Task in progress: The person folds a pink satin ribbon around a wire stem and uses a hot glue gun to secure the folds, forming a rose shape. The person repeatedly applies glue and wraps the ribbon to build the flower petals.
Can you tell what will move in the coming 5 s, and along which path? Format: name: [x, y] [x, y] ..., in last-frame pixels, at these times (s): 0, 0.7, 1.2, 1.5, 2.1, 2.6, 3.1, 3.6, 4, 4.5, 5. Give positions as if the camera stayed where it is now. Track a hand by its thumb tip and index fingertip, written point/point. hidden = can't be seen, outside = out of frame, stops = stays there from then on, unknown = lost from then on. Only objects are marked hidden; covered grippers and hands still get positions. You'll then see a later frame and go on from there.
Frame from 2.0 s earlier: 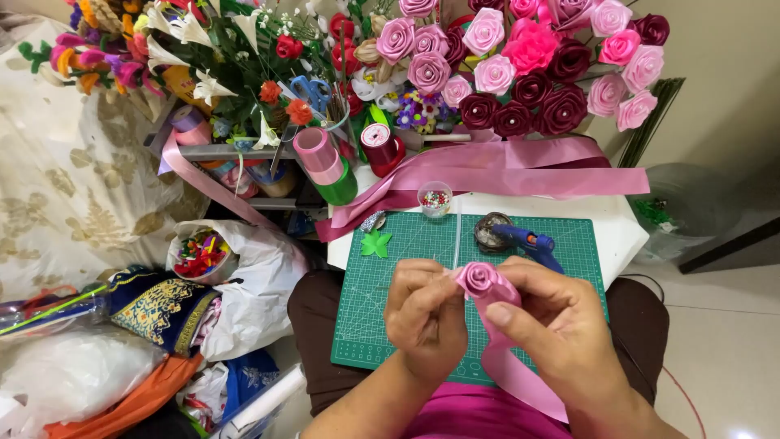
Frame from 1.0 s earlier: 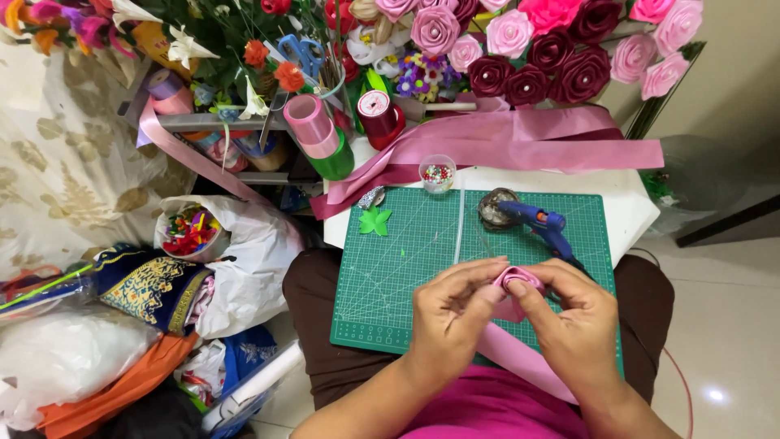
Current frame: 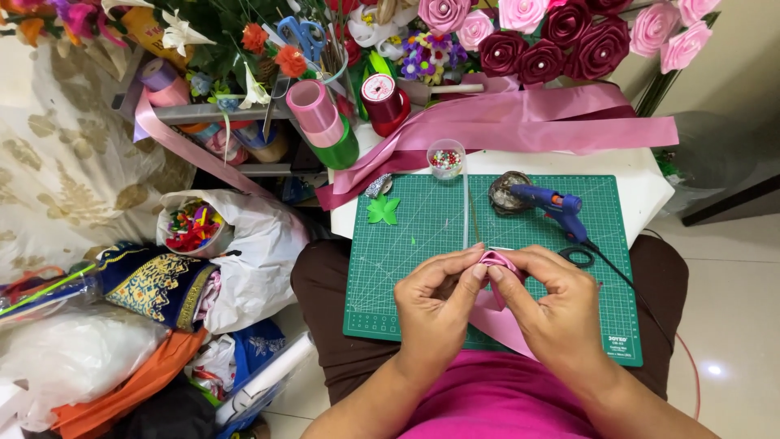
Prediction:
pink ribbon rose on wire stem: [496, 265] [499, 264] [511, 260] [496, 255] [448, 238] [459, 229] [471, 228] [492, 238] [497, 241] [498, 239] [501, 236]
left hand: [482, 269]/[482, 256] [496, 262]/[498, 246] [515, 265]/[513, 242] [483, 245]/[487, 240] [442, 231]/[454, 221] [447, 220]/[458, 219] [455, 228]/[464, 218] [486, 244]/[482, 232] [496, 244]/[488, 238] [496, 239]/[486, 231] [505, 243]/[486, 206]
right hand: [493, 269]/[487, 263] [495, 266]/[493, 265] [510, 261]/[506, 262] [503, 281]/[499, 242] [625, 249]/[612, 229] [504, 274]/[546, 245] [492, 210]/[491, 204] [504, 231]/[498, 223] [511, 240]/[503, 228] [508, 247]/[504, 238] [509, 242]/[503, 235]

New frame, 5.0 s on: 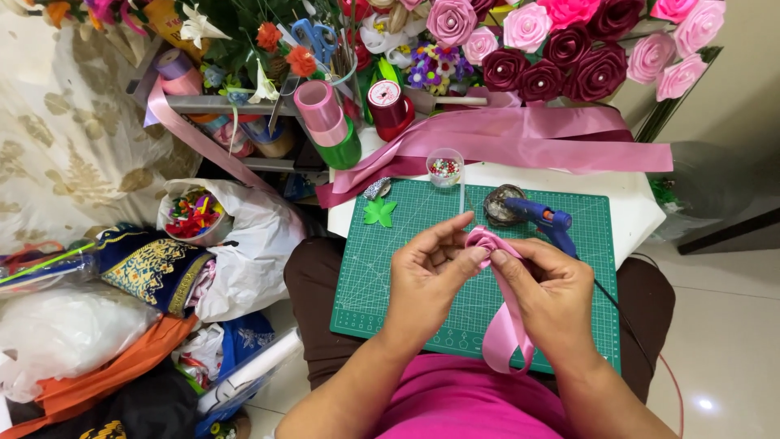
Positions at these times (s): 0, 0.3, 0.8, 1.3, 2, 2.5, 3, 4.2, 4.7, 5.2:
pink ribbon rose on wire stem: [485, 245] [482, 246] [477, 246] [478, 212] [496, 130] [494, 110] [495, 107] [510, 93] stops
blue hot glue gun: [545, 218] [545, 218] [545, 218] hidden hidden hidden hidden [599, 174] [597, 159] [596, 160]
left hand: [489, 252]/[473, 215] [484, 255]/[479, 225] [480, 254]/[473, 216] [482, 220]/[485, 200] [493, 119]/[491, 119] [489, 100]/[487, 104] [494, 94]/[494, 98] [504, 79]/[505, 84] [510, 80]/[508, 86] [510, 82]/[511, 87]
right hand: [492, 251]/[487, 245] [488, 254]/[486, 248] [481, 254]/[479, 246] [479, 220]/[474, 214] [494, 152]/[497, 124] [500, 129]/[507, 107] [526, 128]/[529, 97] [585, 189]/[575, 191] [584, 175]/[579, 208] [584, 175]/[583, 208]

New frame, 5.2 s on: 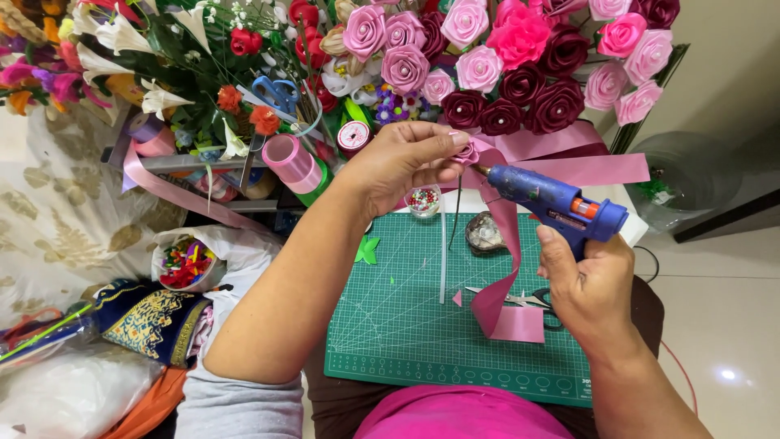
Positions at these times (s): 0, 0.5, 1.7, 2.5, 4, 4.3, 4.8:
pink ribbon rose on wire stem: [469, 151] [471, 152] [438, 162] [481, 196] [439, 335] [434, 337] [429, 332]
blue hot glue gun: [559, 204] [560, 203] [528, 242] stops
left hand: [462, 143]/[465, 144] [464, 143]/[464, 145] [429, 153]/[432, 152] [484, 186]/[482, 181] [436, 340]/[432, 317] [428, 344]/[429, 325] [421, 340]/[424, 322]
right hand: [545, 228]/[549, 258] [547, 230]/[552, 249] [559, 225]/[580, 176] [480, 223]/[481, 211] [445, 335]/[442, 330] [439, 338]/[434, 335] [432, 334]/[429, 331]

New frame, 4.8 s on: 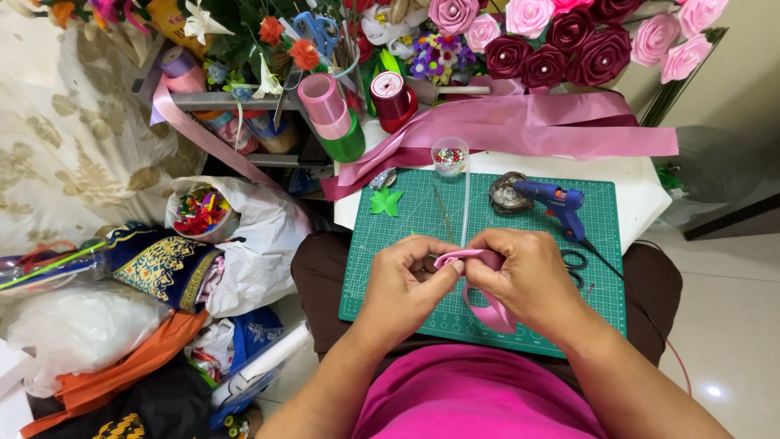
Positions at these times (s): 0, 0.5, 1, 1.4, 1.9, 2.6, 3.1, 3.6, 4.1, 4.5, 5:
pink ribbon rose on wire stem: [462, 260] [449, 229] [456, 229] [456, 227] [468, 235] [462, 240] [460, 247] [431, 223] [413, 173] [440, 162] [424, 170]
blue hot glue gun: [557, 199] [557, 199] [557, 199] [557, 199] [557, 199] [557, 199] [557, 199] [557, 199] [557, 199] [557, 200] [569, 238]
left hand: [455, 265]/[459, 249] [438, 222]/[446, 218] [446, 220]/[452, 216] [450, 215]/[450, 216] [441, 221]/[443, 192] [456, 234]/[457, 214] [455, 239]/[461, 224] [432, 207]/[436, 209] [418, 157]/[423, 163] [446, 146]/[444, 157] [429, 155]/[431, 169]
right hand: [465, 262]/[462, 260] [460, 256]/[474, 202] [475, 229]/[463, 215] [467, 254]/[464, 231] [484, 233]/[475, 227] [475, 242]/[469, 232] [473, 243]/[460, 235] [528, 251]/[514, 230] [606, 243]/[611, 233] [547, 217]/[555, 207] [552, 265]/[544, 253]

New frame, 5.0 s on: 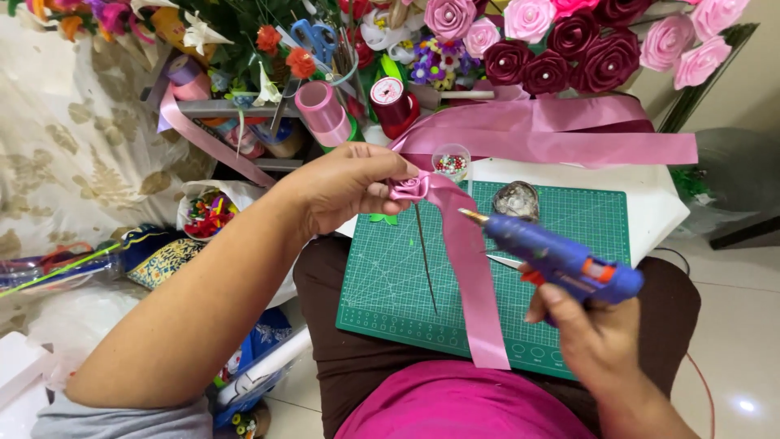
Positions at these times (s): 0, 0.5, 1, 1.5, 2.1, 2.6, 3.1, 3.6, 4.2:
pink ribbon rose on wire stem: [412, 187] [408, 199] [409, 202] [410, 201] [413, 201] [403, 196] [408, 194] [433, 211] [462, 230]
blue hot glue gun: [561, 262] [518, 257] [519, 255] [521, 254] [522, 254] [585, 237] [557, 210] hidden hidden
left hand: [417, 171]/[419, 186] [412, 188]/[414, 199] [415, 189]/[417, 201] [415, 187]/[420, 201] [417, 188]/[421, 200] [410, 182]/[408, 193] [411, 180]/[423, 183] [436, 193]/[445, 203] [464, 212]/[472, 214]
right hand: [545, 288]/[539, 273] [508, 282]/[507, 278] [506, 284]/[512, 266] [507, 285]/[519, 256] [509, 283]/[518, 266] [565, 257]/[557, 241] [547, 219]/[556, 215] [508, 230]/[498, 171] [478, 238]/[472, 226]

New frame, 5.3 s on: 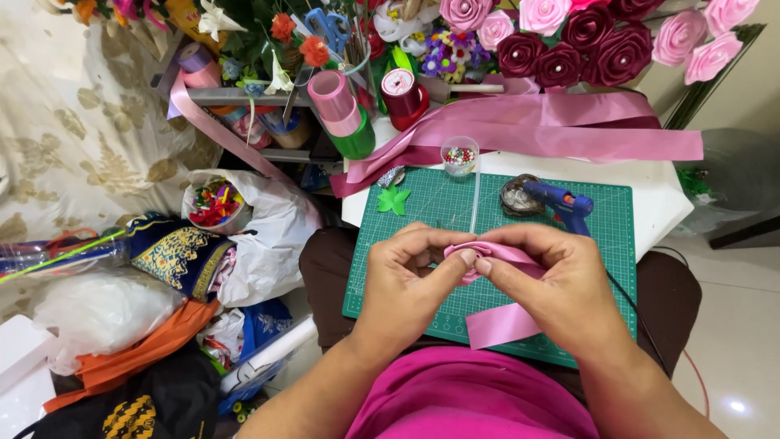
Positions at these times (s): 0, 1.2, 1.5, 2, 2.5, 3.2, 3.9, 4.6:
pink ribbon rose on wire stem: [475, 259] [464, 242] [467, 240] [465, 240] [479, 250] [482, 252] [486, 243] [457, 203]
left hand: [474, 254]/[478, 240] [454, 230]/[455, 219] [458, 235]/[455, 226] [453, 235]/[453, 226] [473, 248]/[453, 203] [478, 252]/[472, 216] [484, 241]/[482, 221] [455, 188]/[451, 192]
right hand: [480, 264]/[476, 243] [482, 229]/[477, 220] [482, 233]/[475, 224] [485, 239]/[469, 228] [479, 251]/[478, 231] [484, 256]/[482, 230] [485, 243]/[483, 219] [476, 209]/[470, 172]

